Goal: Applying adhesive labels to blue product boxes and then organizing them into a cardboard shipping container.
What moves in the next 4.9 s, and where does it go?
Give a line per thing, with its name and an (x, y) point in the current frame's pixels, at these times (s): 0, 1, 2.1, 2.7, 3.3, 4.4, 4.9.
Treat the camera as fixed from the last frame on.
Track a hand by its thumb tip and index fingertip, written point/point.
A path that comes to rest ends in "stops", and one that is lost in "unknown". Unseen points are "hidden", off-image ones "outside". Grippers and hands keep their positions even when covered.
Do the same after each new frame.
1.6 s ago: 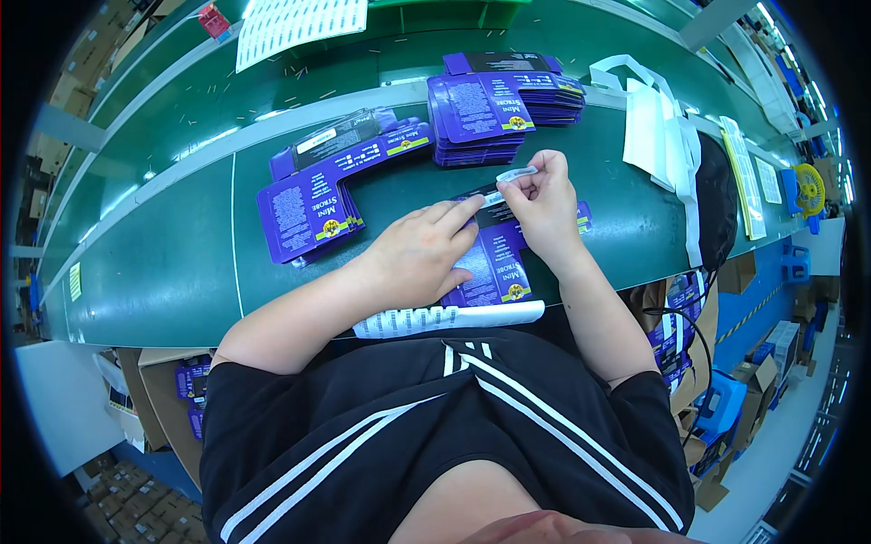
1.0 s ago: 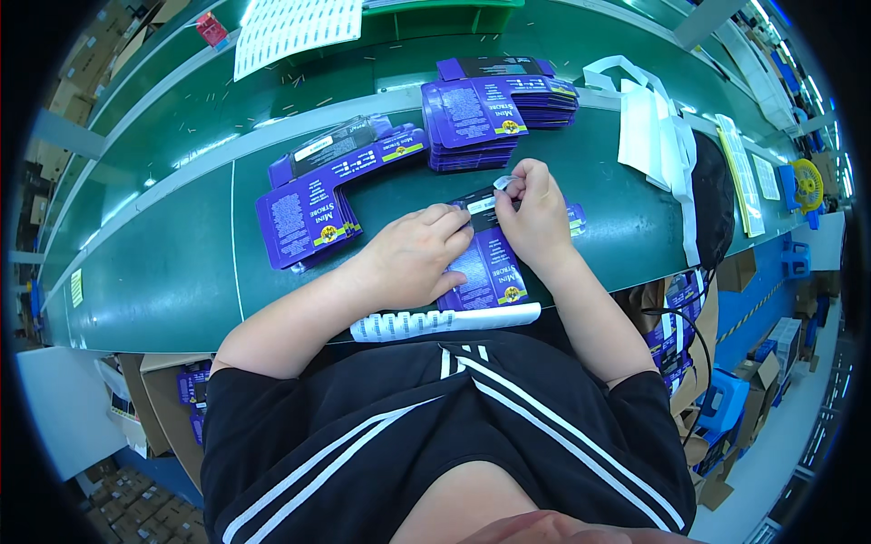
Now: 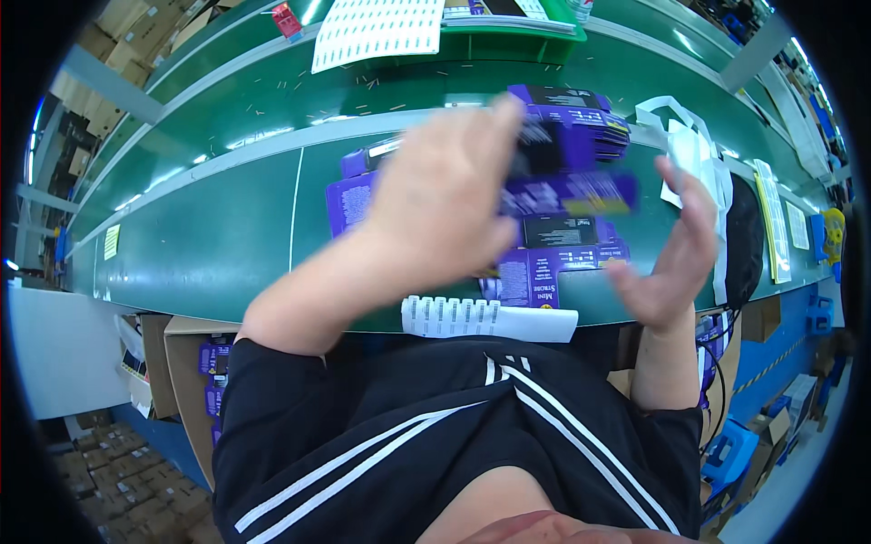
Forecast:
flat purple product box: (524, 184) (390, 185) (390, 185) (390, 185) (390, 185) hidden hidden
flat purple product box: (543, 261) (543, 261) (543, 261) (543, 261) (548, 257) (387, 182) (387, 182)
white barcode label: (489, 195) (379, 150) (379, 150) (379, 150) (379, 150) hidden hidden
white barcode label: (561, 201) (539, 226) (536, 226) (546, 225) (550, 223) (380, 148) (380, 148)
left hand: (491, 209)/(502, 109) (515, 281)/(513, 245) (512, 276)/(514, 250) (520, 269)/(521, 251) (513, 276)/(517, 249) (449, 322)/(453, 278) (439, 327)/(454, 274)
right hand: (608, 236)/(644, 198) (553, 226)/(558, 229) (551, 227)/(555, 231) (558, 225)/(565, 223) (581, 273)/(592, 222) (543, 340)/(559, 329) (519, 335)/(522, 318)

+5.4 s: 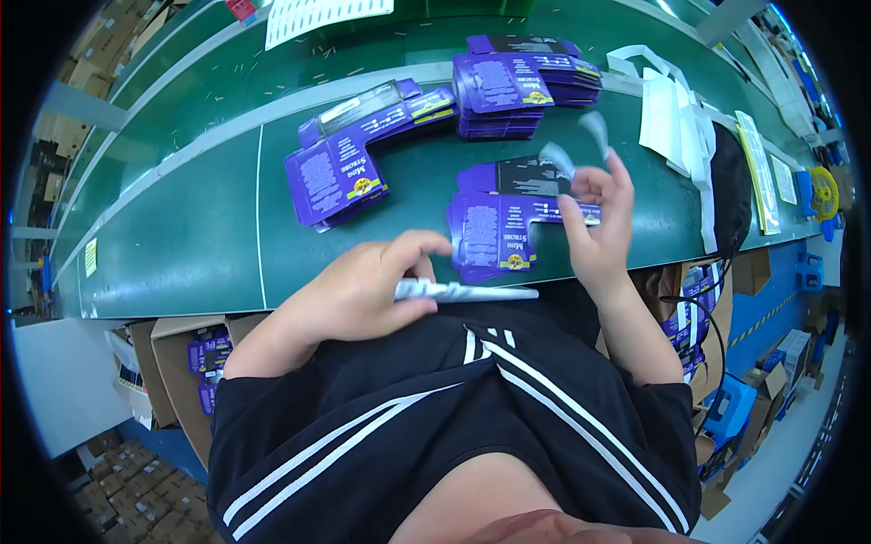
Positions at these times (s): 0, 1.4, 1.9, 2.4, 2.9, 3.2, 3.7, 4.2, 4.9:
flat purple product box: (516, 209) (516, 209) (516, 209) (516, 209) (508, 199) (390, 110) (347, 141) stops
white barcode label: (558, 159) (503, 182) (504, 182) (507, 182) (514, 153) (434, 126) (339, 104) stops
white barcode label: (596, 131) (533, 161) (525, 167) (540, 148) (568, 152) (593, 102) (506, 179) stops
left hand: (419, 292)/(439, 240) (496, 256)/(493, 207) (497, 255)/(493, 210) (493, 254)/(495, 209) (503, 220)/(513, 142) (401, 134)/(384, 57) (479, 236)/(485, 190) (486, 244)/(485, 205) (488, 243)/(486, 213)
right hand: (554, 209)/(595, 157) (520, 174)/(542, 159) (522, 179)/(535, 161) (530, 181)/(551, 154) (543, 211)/(564, 151) (564, 154)/(582, 128) (521, 166)/(526, 176) (515, 170)/(519, 179) (518, 175)/(523, 178)

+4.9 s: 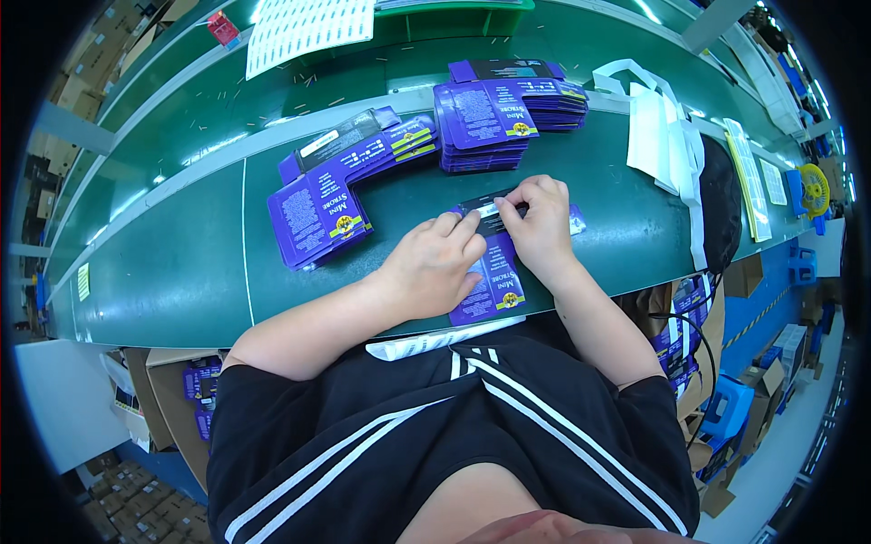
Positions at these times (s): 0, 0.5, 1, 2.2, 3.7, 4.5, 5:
flat purple product box: (497, 252) (495, 247) (510, 215) (324, 200) (324, 200) (324, 200) hidden
flat purple product box: hidden hidden (497, 251) (497, 251) (497, 251) (353, 155) (329, 190)
white barcode label: (486, 211) (490, 209) hidden (317, 160) (317, 160) hidden hidden
white barcode label: hidden hidden hidden (496, 203) (506, 204) (401, 171) (317, 152)
left hand: (474, 275)/(471, 246) (472, 277)/(469, 243) (477, 232)/(485, 124) (473, 264)/(473, 234) (493, 260)/(500, 221) (362, 167)/(339, 83) (372, 330)/(373, 230)
right hand: (503, 204)/(508, 207) (533, 227)/(544, 193) (540, 230)/(571, 169) (516, 197)/(521, 205) (515, 209)/(524, 190) (554, 104)/(554, 65) (550, 110)/(545, 76)

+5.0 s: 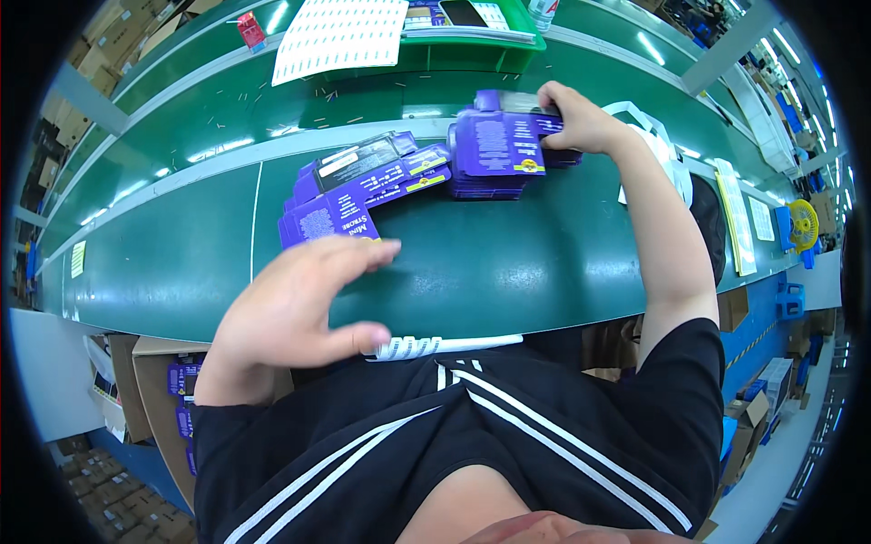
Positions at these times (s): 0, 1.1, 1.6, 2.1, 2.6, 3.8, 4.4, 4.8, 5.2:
flat purple product box: (520, 128) (503, 267) (503, 267) (503, 267) (503, 267) (525, 258) (355, 192) stops
white label backing sheet: (444, 347) (425, 330) (447, 349) stops
white barcode label: hidden hidden (520, 231) (499, 233) (498, 233) hidden (340, 160) stops
white barcode label: hidden hidden (549, 202) (527, 211) (522, 214) (579, 169) (521, 224) (494, 230) (493, 230)
left hand: (379, 333)/(387, 241) (405, 345)/(406, 334) (459, 324)/(465, 310) (484, 291)/(485, 253) (483, 289)/(485, 253) (517, 279)/(532, 206) (432, 234)/(435, 159) (484, 300)/(482, 254) (486, 298)/(480, 257)
right hand: (551, 145)/(549, 114) (452, 356)/(440, 341) (546, 222)/(562, 203) (516, 223)/(536, 209) (514, 224)/(532, 211) (560, 279)/(569, 193) (540, 217)/(540, 227) (511, 225)/(514, 232) (509, 226)/(514, 233)

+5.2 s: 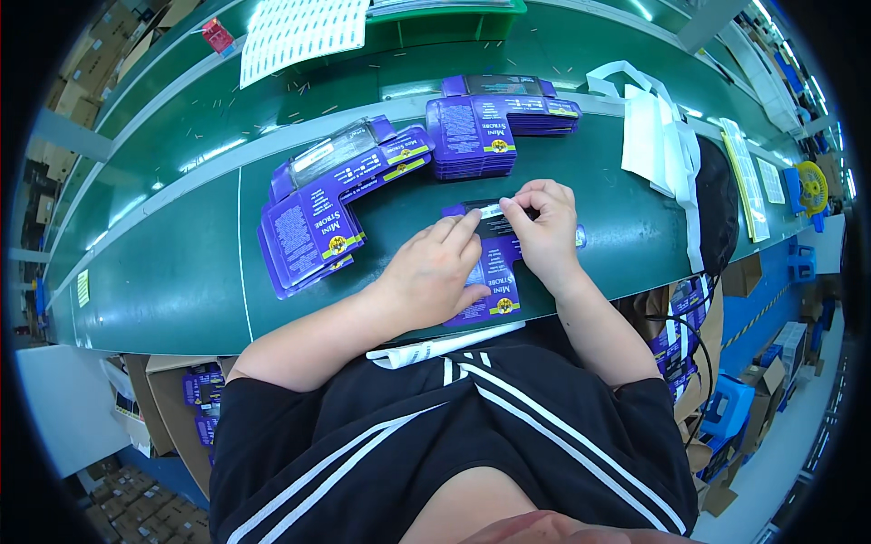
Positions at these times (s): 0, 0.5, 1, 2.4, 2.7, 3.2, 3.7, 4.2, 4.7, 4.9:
white label backing sheet: (445, 344) (445, 344) (445, 344) (415, 325) (448, 320) (459, 345) stops
white barcode label: (489, 211) (490, 211) (496, 209) (312, 158) stops
white barcode label: hidden hidden hidden hidden (473, 393) (508, 211) (490, 215) stops
white barcode label: hidden hidden hidden hidden hidden (539, 167) (515, 178) (513, 182) (511, 186) (522, 175)
left hand: (485, 285)/(475, 242) (483, 283)/(479, 242) (488, 267)/(498, 225) (383, 337)/(374, 336) (394, 318)/(382, 327) (485, 276)/(484, 236) stops
right hand: (505, 205)/(510, 212) (509, 206)/(514, 211) (529, 223)/(534, 186) (432, 346)/(425, 344) (495, 379)/(503, 384) (528, 198)/(553, 168) (506, 204)/(528, 178) (506, 203)/(524, 181) (510, 208)/(522, 182) (517, 214)/(533, 180)

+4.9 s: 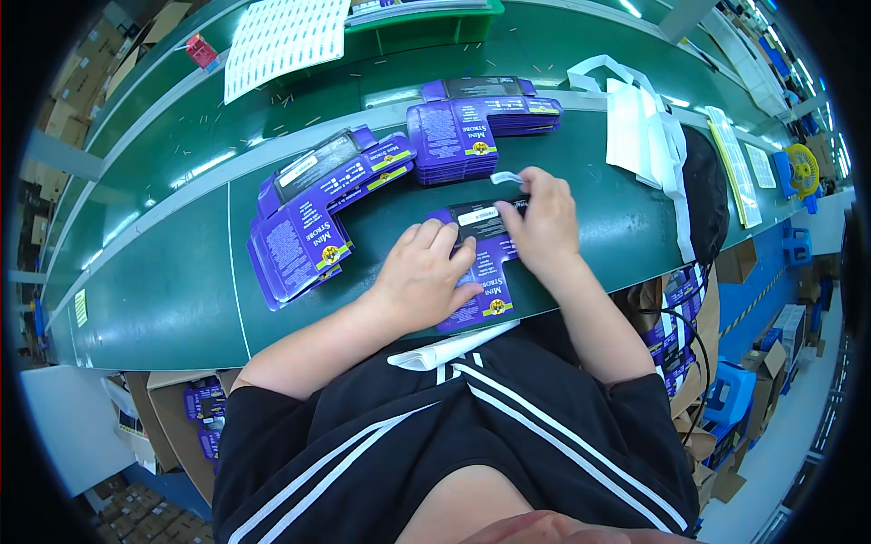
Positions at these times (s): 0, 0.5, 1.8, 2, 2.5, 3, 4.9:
flat purple product box: (486, 256) (494, 256) (307, 216) stops
flat purple product box: hidden hidden (482, 253) (482, 253) (482, 253) (482, 253) (263, 194)
white label backing sheet: (450, 348) (450, 348) (450, 348) (450, 348) (450, 348) (450, 348) (639, 130)
white barcode label: (478, 216) hidden (298, 175) (298, 175) (298, 175) (298, 175) hidden
white barcode label: (506, 177) (527, 166) (475, 214) (474, 214) (475, 213) (478, 214) (247, 148)
left hand: (475, 282)/(469, 242) (486, 272)/(484, 199) (468, 278)/(462, 238) stops
right hand: (503, 216)/(517, 181) (530, 257)/(540, 181) (489, 203)/(497, 213) (489, 203)/(497, 212) (493, 206)/(501, 212) (496, 205)/(502, 205) (661, 126)/(652, 127)

